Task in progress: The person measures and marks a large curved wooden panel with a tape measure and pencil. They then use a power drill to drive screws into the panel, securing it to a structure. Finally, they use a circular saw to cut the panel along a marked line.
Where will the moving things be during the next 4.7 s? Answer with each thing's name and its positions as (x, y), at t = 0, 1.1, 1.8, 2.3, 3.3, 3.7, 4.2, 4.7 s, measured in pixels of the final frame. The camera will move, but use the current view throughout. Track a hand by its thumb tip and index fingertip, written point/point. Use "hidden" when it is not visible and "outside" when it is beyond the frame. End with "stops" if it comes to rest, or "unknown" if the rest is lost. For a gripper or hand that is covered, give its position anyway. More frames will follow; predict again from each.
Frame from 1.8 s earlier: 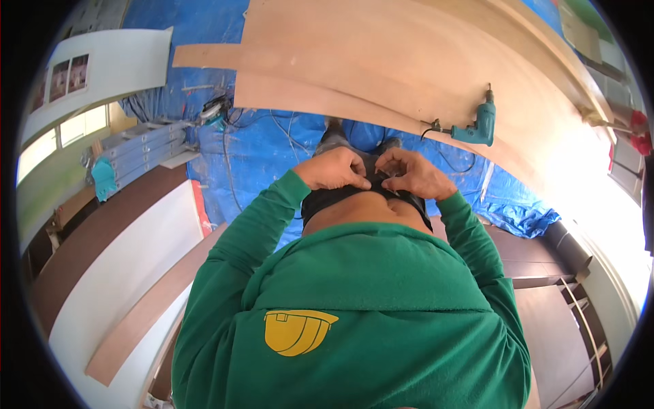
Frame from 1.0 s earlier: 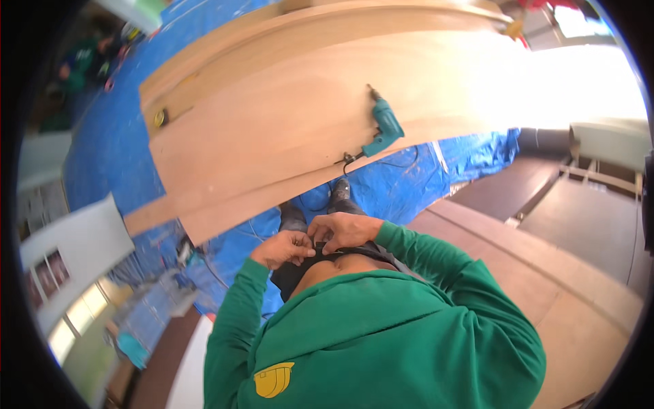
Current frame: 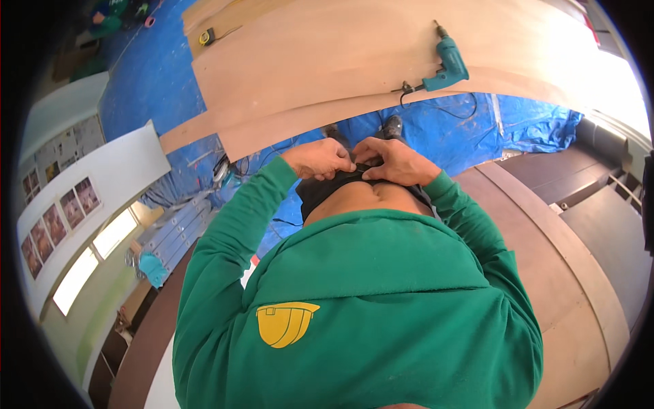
left hand: (354, 170)/(345, 174) (352, 184)/(344, 185) (323, 213)/(337, 234) (316, 232)/(316, 226) (288, 200)/(286, 207) (288, 187)/(284, 204) (273, 196)/(271, 212) (286, 186)/(278, 179)
right hand: (366, 177)/(358, 153) (350, 184)/(353, 182) (351, 161)/(362, 164) (342, 170)/(350, 171) (339, 166)/(346, 169) (307, 201)/(312, 194) (308, 201)/(316, 189) (427, 109)/(424, 115)

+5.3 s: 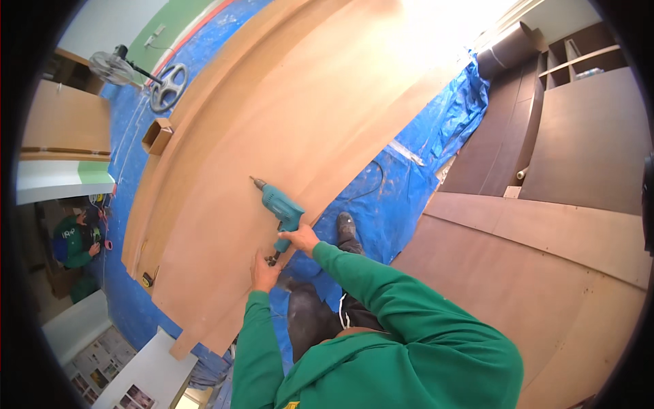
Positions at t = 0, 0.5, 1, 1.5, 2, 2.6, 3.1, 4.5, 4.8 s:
teal power drill: (283, 210) (285, 203) (374, 247) (402, 273) (391, 254) (385, 242) (384, 243) (312, 135) (297, 150)
long narrow plywood strip: (281, 256) (288, 236) (296, 230) (301, 226) (301, 226) (320, 206) (297, 177) (288, 175) (288, 175)
small dark driver bit: (262, 273) (262, 273) (262, 273) (305, 214) (241, 173) (244, 179) (244, 179) hidden hidden
left hand: (282, 263)/(259, 245) (268, 269)/(245, 255) (284, 262)/(259, 237) (322, 223)/(319, 216) (249, 168)/(247, 170) (303, 239)/(282, 215) (296, 188)/(277, 173) (366, 355)/(368, 355) (262, 345)/(260, 344)
right hand: (279, 234)/(287, 230) (289, 221)/(289, 219) (394, 268)/(389, 257) (415, 291)/(410, 281) (410, 276)/(405, 266) (397, 264)/(392, 262) (402, 265)/(395, 259) (321, 151)/(331, 158) (307, 182)/(324, 181)

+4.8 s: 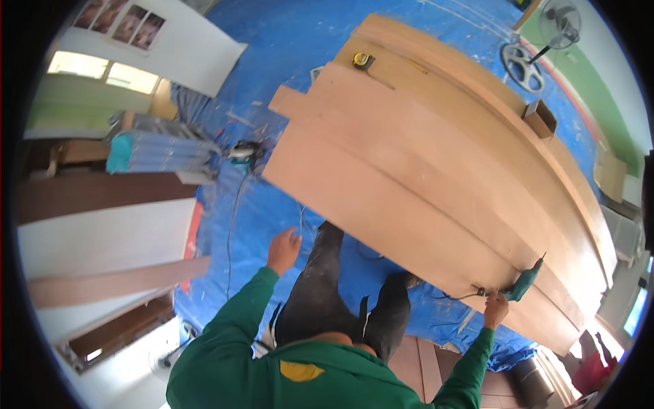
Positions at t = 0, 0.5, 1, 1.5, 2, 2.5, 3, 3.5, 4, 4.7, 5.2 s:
yellow and black tape measure: (362, 60) (336, 75) (307, 93) (262, 258) (244, 263) (238, 147) (259, 134) (282, 98) (293, 120) (293, 123) (293, 126)
yellow pencil: (418, 66) (424, 74) (397, 78) (289, 242) (252, 285) (241, 243) (249, 193) (258, 156) (262, 182) stops
left hand: (300, 237)/(296, 229) (378, 65)/(365, 48) (301, 91)/(313, 90) (263, 243)/(284, 246) (242, 280)/(267, 258) (234, 157)/(240, 154) (254, 141)/(259, 137) (279, 106)/(283, 101) (286, 132)/(292, 126) stops
right hand: (494, 287)/(491, 298) (430, 80)/(439, 70) (419, 98)/(424, 95) (302, 251)/(306, 243) (250, 269)/(257, 269) (243, 236)/(242, 241) (254, 193)/(252, 196) (261, 149)/(259, 150) (268, 174)/(266, 174) (264, 177)/(265, 178) (271, 180)/(270, 183)

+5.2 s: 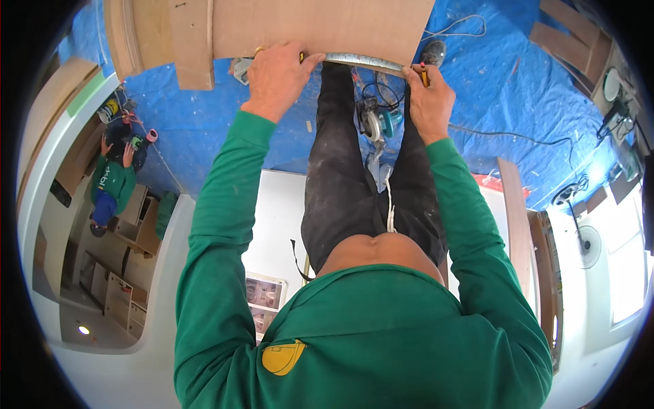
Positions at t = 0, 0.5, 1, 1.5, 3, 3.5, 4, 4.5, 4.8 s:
yellow pencil: (424, 76) (421, 76) (422, 77) (442, 82) (391, 87) stops
right hand: (407, 68)/(413, 71) (404, 70)/(412, 74) (403, 70)/(410, 71) (427, 75)/(422, 78) (378, 83)/(381, 74) stops

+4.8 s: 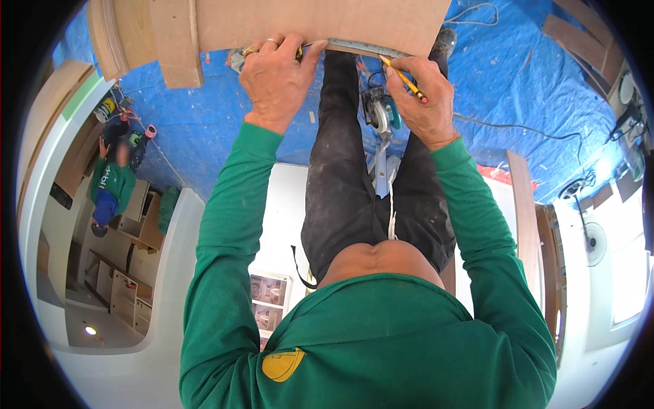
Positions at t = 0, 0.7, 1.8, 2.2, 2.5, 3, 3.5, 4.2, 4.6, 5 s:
yellow and black tape measure: (298, 52) (298, 54) (410, 73) outside hidden hidden hidden hidden hidden hidden
yellow pencil: (404, 79) (403, 82) (615, 301) hidden hidden hidden hidden hidden hidden hidden
left hand: (323, 44)/(300, 44) (321, 45)/(298, 46) (438, 65)/(417, 64) outside unknown
right hand: (389, 74)/(393, 65) (388, 75)/(392, 67) (609, 299)/(608, 287) unknown

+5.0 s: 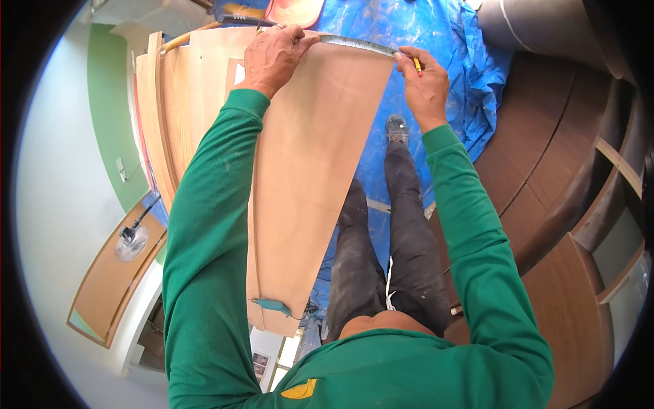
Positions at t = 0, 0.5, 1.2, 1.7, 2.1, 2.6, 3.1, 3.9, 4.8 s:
yellow and black tape measure: (305, 39) (312, 36) (317, 34) stops
yellow pencil: (417, 63) (420, 65) (424, 62) (396, 76) (395, 71) (430, 59) (423, 73) (381, 71) (386, 67)
left hand: (316, 38)/(296, 38) (321, 37)/(313, 24) (322, 34)/(316, 26) (322, 34)/(316, 26) (323, 34)/(315, 26) (318, 36)/(314, 32) (319, 34)/(317, 28) (320, 36)/(319, 31) (318, 35)/(323, 31)
right hand: (398, 56)/(400, 51) (401, 54)/(403, 49) (401, 56)/(405, 47) (380, 66)/(382, 57) (378, 61)/(382, 56) (415, 45)/(417, 41) (403, 55)/(406, 50) (367, 65)/(372, 60) (373, 58)/(377, 54)

